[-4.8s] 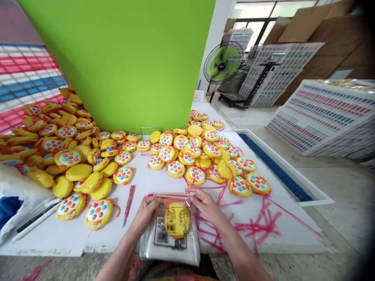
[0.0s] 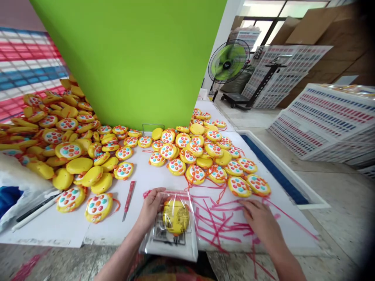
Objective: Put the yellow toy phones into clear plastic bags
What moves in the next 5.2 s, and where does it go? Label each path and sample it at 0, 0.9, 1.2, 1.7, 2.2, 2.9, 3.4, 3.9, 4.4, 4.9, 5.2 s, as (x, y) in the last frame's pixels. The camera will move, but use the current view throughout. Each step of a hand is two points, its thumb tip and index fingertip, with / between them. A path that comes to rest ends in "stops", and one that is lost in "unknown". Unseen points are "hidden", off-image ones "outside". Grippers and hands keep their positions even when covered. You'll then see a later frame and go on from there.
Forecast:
yellow toy phone: (176, 217) (179, 216) (180, 216) (211, 182) hidden hidden hidden hidden hidden hidden hidden
yellow toy phone: (240, 187) (240, 187) (240, 187) (240, 187) (236, 185) (205, 182) (174, 195) (174, 205) (171, 222) (175, 222) (176, 227)
clear plastic bag: (172, 222) (174, 218) (175, 217) (209, 182) hidden hidden hidden hidden hidden hidden hidden
left hand: (163, 192)/(166, 191) (165, 197)/(168, 196) (163, 196)/(162, 204) (171, 200)/(169, 202) (174, 206)/(173, 205) (175, 203)/(174, 191) (174, 204)/(174, 204) (171, 199)/(171, 200) (161, 198)/(158, 188) (167, 199)/(170, 199) (171, 203)/(175, 202)
right hand: (247, 206)/(241, 201) (196, 196)/(191, 195) (198, 198)/(192, 198) (233, 179)/(231, 176) (229, 188)/(234, 179) (214, 185)/(211, 172) (175, 188)/(171, 182) (185, 190)/(180, 186) (185, 192)/(181, 186) (182, 195)/(178, 186) (170, 198)/(160, 187)

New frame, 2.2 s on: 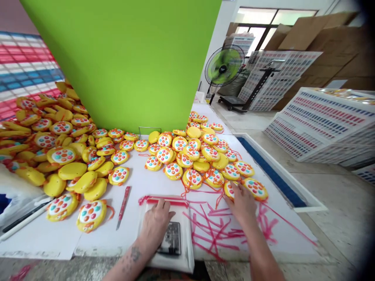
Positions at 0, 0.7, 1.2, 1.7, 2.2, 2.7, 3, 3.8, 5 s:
yellow toy phone: (233, 190) (201, 187) (170, 201) (170, 212) (166, 230) (171, 231) (171, 236) (172, 229) (173, 228)
clear plastic bag: (170, 236) (170, 236) (169, 237) (169, 234) (165, 236) (166, 233) (166, 240) (167, 228) (167, 230)
left hand: (170, 212)/(169, 211) (170, 210)/(170, 197) (170, 211)/(170, 210) (167, 206)/(167, 207) (156, 205)/(153, 194) (162, 207)/(166, 206) (166, 210)/(171, 209) (161, 202)/(164, 203) (155, 203)/(154, 216)
right hand: (226, 193)/(231, 183) (210, 190)/(207, 176) (171, 193)/(167, 187) (181, 195)/(177, 191) (181, 199)/(177, 192) (178, 202)/(173, 192) (165, 205)/(155, 194) (271, 206)/(283, 202) (196, 196)/(190, 198)

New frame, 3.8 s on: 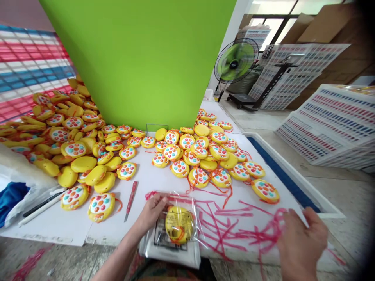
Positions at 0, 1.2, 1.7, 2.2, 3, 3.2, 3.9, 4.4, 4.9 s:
yellow toy phone: (179, 224) (180, 223) (224, 179) hidden hidden hidden hidden hidden hidden
yellow toy phone: (265, 190) (265, 190) (261, 189) (259, 187) (268, 196) (241, 189) (179, 189) (174, 205) (176, 233)
clear plastic bag: (175, 222) (174, 224) (224, 180) hidden hidden hidden hidden hidden hidden
left hand: (168, 198)/(171, 199) (162, 198)/(161, 211) (171, 200)/(168, 210) (175, 211)/(175, 208) (175, 209)/(176, 204) (175, 209)/(174, 192) (174, 208)/(177, 207) (173, 205)/(173, 205) (176, 205)/(175, 208)
right hand: (284, 208)/(298, 205) (204, 194)/(197, 196) (251, 178)/(253, 169) (249, 187)/(259, 181) (266, 195)/(274, 191) (242, 192)/(246, 187) (182, 190)/(181, 177) (186, 189)/(182, 188) (185, 193)/(181, 185)

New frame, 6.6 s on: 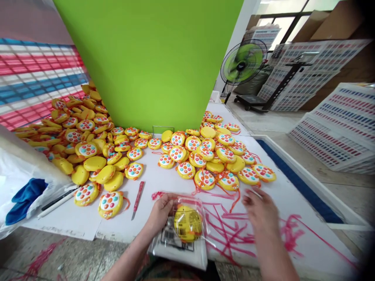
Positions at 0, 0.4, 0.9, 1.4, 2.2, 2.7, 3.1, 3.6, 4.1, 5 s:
yellow toy phone: (188, 222) (187, 222) (188, 222) (190, 223) (188, 219) (191, 220) (191, 223) (190, 221) (322, 166) hidden
clear plastic bag: (183, 222) (183, 222) (184, 221) (185, 223) (184, 220) (185, 220) (186, 223) (184, 222) (319, 165) hidden
left hand: (177, 200)/(181, 199) (179, 200)/(182, 198) (178, 201)/(181, 198) (176, 202)/(181, 199) (174, 201)/(179, 197) (176, 201)/(180, 196) (172, 202)/(172, 208) (175, 198)/(176, 194) (180, 209)/(183, 208) (183, 207)/(181, 205)
right hand: (245, 192)/(252, 189) (244, 198)/(243, 194) (202, 201)/(200, 195) (205, 202)/(204, 200) (210, 197)/(207, 191) (202, 198)/(198, 194) (205, 201)/(203, 203) (202, 196)/(197, 190) (257, 181)/(270, 172) (221, 189)/(230, 181)

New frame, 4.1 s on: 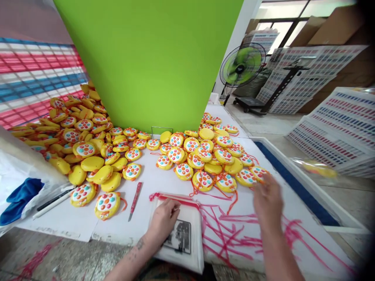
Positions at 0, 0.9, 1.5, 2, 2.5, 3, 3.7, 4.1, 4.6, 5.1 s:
yellow toy phone: (225, 183) (222, 188) (240, 188) (190, 189) (183, 186) (178, 213) (177, 228) (178, 229) (179, 229) (181, 232)
left hand: (177, 210)/(180, 210) (180, 209)/(178, 206) (181, 210)/(179, 209) (181, 212)/(181, 212) (181, 212)/(182, 213) (177, 207)/(179, 206) (174, 205)/(173, 199) (171, 202)/(168, 204) (174, 204)/(174, 207) (177, 205)/(183, 200)
right hand: (254, 183)/(267, 175) (219, 191)/(228, 183) (241, 190)/(242, 182) (193, 189)/(197, 183) (185, 185)/(188, 178) (189, 191)/(184, 191) (190, 196)/(186, 187) (194, 197)/(191, 186) (177, 200)/(172, 188) (178, 197)/(170, 185)

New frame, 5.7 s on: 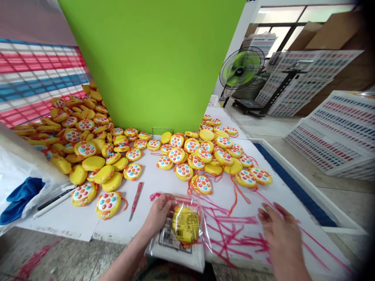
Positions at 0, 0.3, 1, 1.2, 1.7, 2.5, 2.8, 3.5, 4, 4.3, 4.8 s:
yellow toy phone: (186, 225) (186, 223) (186, 224) (186, 224) (186, 225) (186, 223) (186, 223) (187, 222) (187, 220) (189, 220) (303, 155)
clear plastic bag: (182, 225) (182, 224) (183, 224) (182, 224) (182, 225) (184, 222) (183, 223) (182, 221) (182, 221) (184, 220) (302, 155)
left hand: (175, 200)/(175, 200) (174, 199)/(175, 200) (173, 201)/(174, 200) (174, 201)/(175, 200) (174, 201)/(175, 201) (175, 199)/(176, 200) (178, 202)/(176, 204) (174, 200)/(177, 198) (170, 201)/(168, 208) (173, 199)/(173, 207) (181, 210)/(182, 211)

